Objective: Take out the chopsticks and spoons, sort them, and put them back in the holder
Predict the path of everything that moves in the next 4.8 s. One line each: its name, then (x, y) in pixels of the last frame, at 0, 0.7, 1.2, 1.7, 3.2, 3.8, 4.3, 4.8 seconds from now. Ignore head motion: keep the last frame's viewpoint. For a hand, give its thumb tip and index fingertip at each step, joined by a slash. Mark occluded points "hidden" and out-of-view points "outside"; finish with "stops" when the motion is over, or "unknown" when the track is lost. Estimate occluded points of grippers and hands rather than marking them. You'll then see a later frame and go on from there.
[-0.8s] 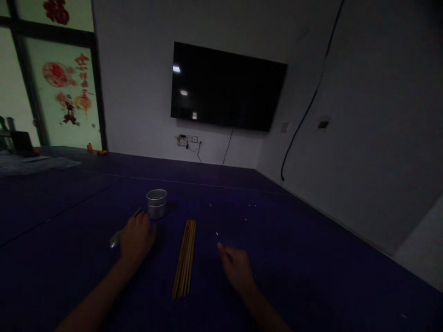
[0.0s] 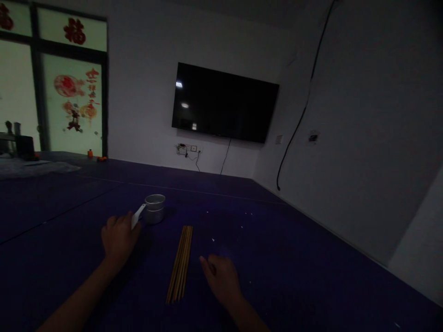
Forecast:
white ceramic soup spoon: (137, 217) (196, 245) (201, 256) stops
metal spoon with patterned handle: (126, 231) (126, 231) (130, 226) (133, 223) (131, 222) (140, 206) (202, 240) (205, 248)
left hand: (137, 222)/(134, 218) (190, 258)/(196, 242) (155, 227)/(154, 224) (128, 228)/(120, 237) (121, 230)/(123, 231) (135, 219)/(134, 213) (185, 253)/(191, 252) (187, 258)/(195, 252)
right hand: (201, 258)/(209, 277) (193, 257)/(186, 257) (202, 247)/(198, 259) (198, 258)/(195, 268) (199, 258)/(195, 253) (197, 256)/(193, 250) (187, 265)/(182, 261) (187, 264)/(186, 271)

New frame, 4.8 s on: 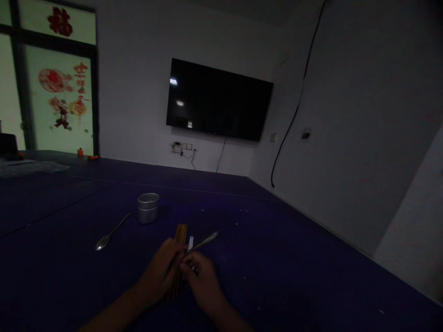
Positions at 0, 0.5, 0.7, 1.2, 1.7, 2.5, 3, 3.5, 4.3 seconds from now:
metal spoon with patterned handle: (199, 245) (208, 238) (206, 251) (203, 253) stops
metal spoon with slim handle: (112, 232) (112, 232) (112, 232) (118, 226) (147, 230) (207, 237) (220, 234) (219, 246) (212, 251)
left hand: (181, 257)/(189, 250) (148, 226)/(150, 222) (124, 220)/(120, 217) (113, 233)/(109, 241) unknown
right hand: (181, 263)/(180, 269) (210, 243)/(203, 247) (209, 248)/(203, 257) (206, 254)/(200, 260) (202, 257)/(197, 262) (185, 258)/(179, 257) (207, 239)/(202, 249) (219, 244)/(215, 256) (214, 249)/(211, 262)

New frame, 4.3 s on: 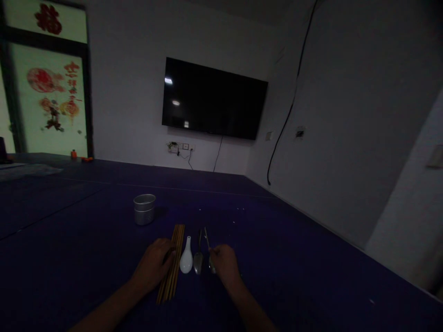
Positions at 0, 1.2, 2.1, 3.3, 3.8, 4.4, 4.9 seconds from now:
round metal utensil holder: (144, 208) (145, 208) (183, 233) hidden (229, 233) stops
left hand: (174, 252)/(179, 251) (145, 219)/(144, 204) (177, 250)/(180, 248) (171, 241)/(166, 258) (170, 248)/(167, 257) (170, 251)/(166, 260) (169, 251)/(162, 261)
right hand: (211, 249)/(209, 261) (212, 244)/(209, 255) (196, 255)/(204, 224) unknown

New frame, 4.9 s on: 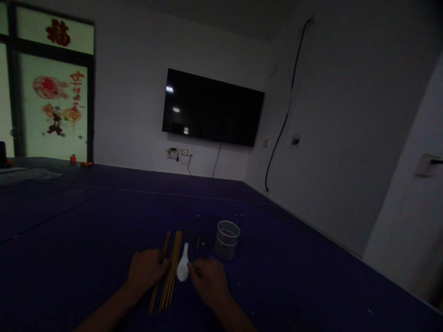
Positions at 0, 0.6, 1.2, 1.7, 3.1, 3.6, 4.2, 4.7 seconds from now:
pair of wooden chopsticks: (161, 270) (160, 270) (159, 271) (158, 270) (198, 256) (258, 234) (248, 224) (247, 225)
left hand: (166, 258)/(159, 269) (164, 257)/(159, 269) (163, 259)/(160, 267) (163, 260)/(160, 268) (184, 270)/(187, 273) (172, 249)/(170, 261) (172, 251)/(170, 264) (172, 252)/(170, 265)
right hand: (190, 264)/(193, 278) (188, 266)/(192, 280) (188, 266)/(191, 280) (188, 266)/(192, 280) (187, 264)/(178, 268) (248, 231)/(240, 231) (240, 225)/(237, 236) (238, 227)/(235, 232)

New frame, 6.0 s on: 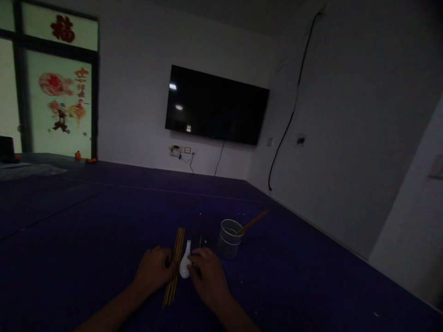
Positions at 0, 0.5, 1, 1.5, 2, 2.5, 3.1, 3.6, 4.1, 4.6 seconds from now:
pair of wooden chopsticks: (172, 266) (173, 265) (169, 266) (165, 265) (166, 265) (165, 264) (165, 263) (183, 243) (204, 246) (216, 242)
left hand: (175, 259)/(169, 270) (175, 260)/(168, 273) (174, 262)/(166, 272) (171, 260)/(163, 269) (171, 261)/(164, 269) (169, 262)/(164, 269) (168, 262)/(164, 268) (177, 256)/(175, 264) (185, 270)/(187, 273) (187, 264)/(182, 268)
right hand: (191, 266)/(183, 263) (191, 269)/(182, 263) (191, 267)/(183, 263) (191, 267)/(184, 264) (191, 267)/(184, 265) (191, 268)/(184, 265) (191, 267)/(184, 264) (198, 253)/(193, 245) (196, 250)/(193, 264) (212, 241)/(206, 249)

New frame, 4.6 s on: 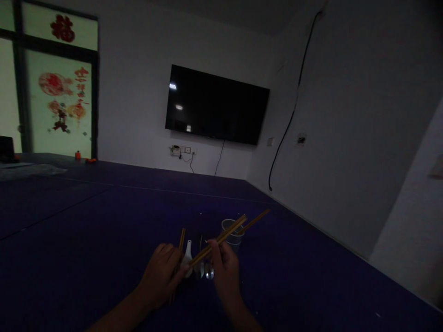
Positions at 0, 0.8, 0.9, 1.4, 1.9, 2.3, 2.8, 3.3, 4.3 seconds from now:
pair of wooden chopsticks: (217, 242) (255, 223) stops
pair of wooden chopsticks: (181, 245) (181, 245) (181, 245) (181, 245) (181, 245) (181, 245) (177, 264) (175, 261) (167, 261)
left hand: (188, 264)/(182, 268) (180, 251)/(179, 261) (181, 250)/(179, 262) (180, 250)/(178, 263) (179, 254)/(176, 264) (177, 259)/(173, 270) (179, 274)/(171, 282) (177, 272)/(170, 279) (170, 261)/(166, 267)
right hand: (213, 242)/(207, 249) (247, 225)/(244, 236) (245, 226)/(242, 236) (242, 226)/(241, 232) (242, 228)/(258, 219) (236, 232)/(243, 221) (206, 252)/(199, 247) (203, 254)/(195, 250) (202, 255)/(193, 250)

